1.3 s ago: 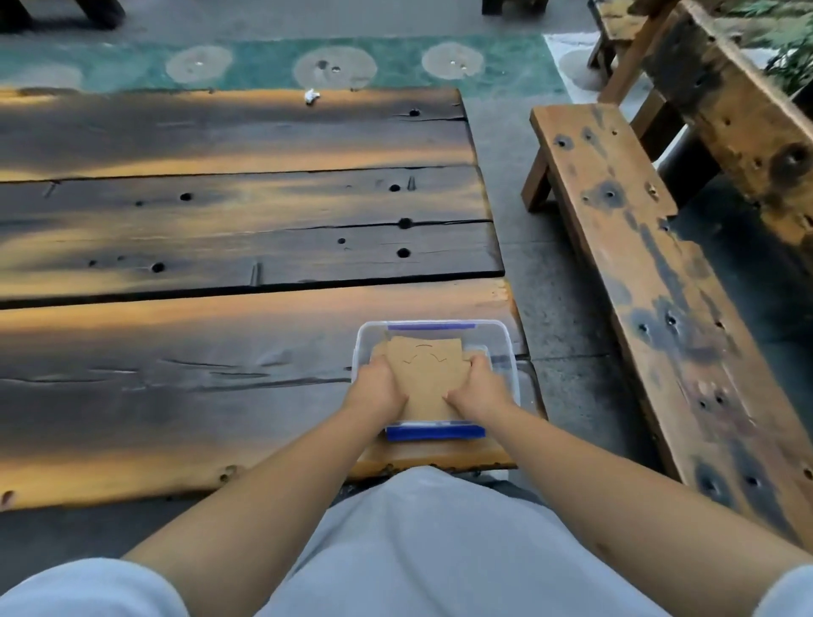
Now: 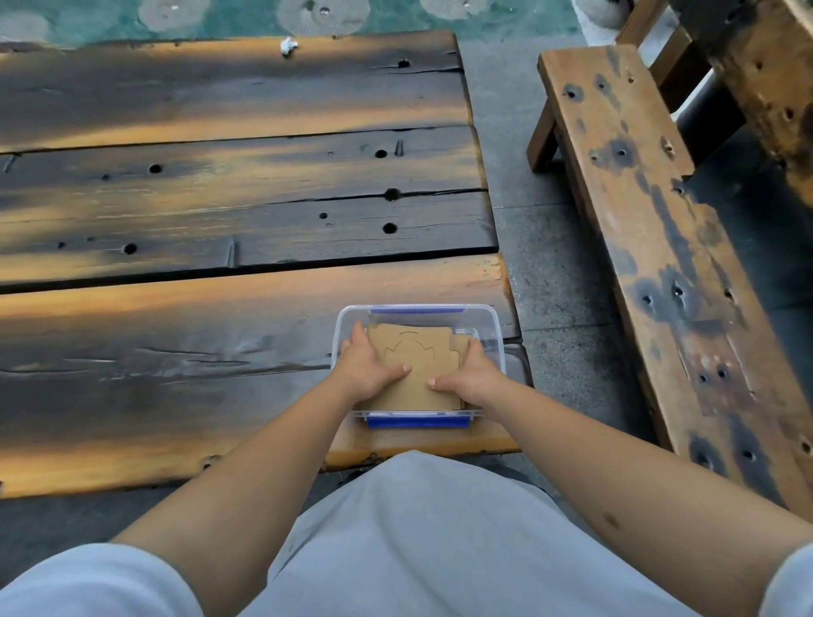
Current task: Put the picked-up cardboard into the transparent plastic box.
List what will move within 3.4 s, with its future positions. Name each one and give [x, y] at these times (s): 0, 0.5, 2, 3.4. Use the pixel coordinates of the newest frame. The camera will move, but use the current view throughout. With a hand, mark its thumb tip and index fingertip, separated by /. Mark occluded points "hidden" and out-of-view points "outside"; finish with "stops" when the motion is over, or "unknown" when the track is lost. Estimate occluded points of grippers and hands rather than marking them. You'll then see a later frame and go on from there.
left hand: [411, 365]/[366, 322] [411, 370]/[397, 354] [418, 359]/[398, 359] [382, 334]/[395, 351]
right hand: [423, 380]/[460, 346] [428, 378]/[450, 352] [425, 324]/[444, 349] [486, 330]/[498, 318]

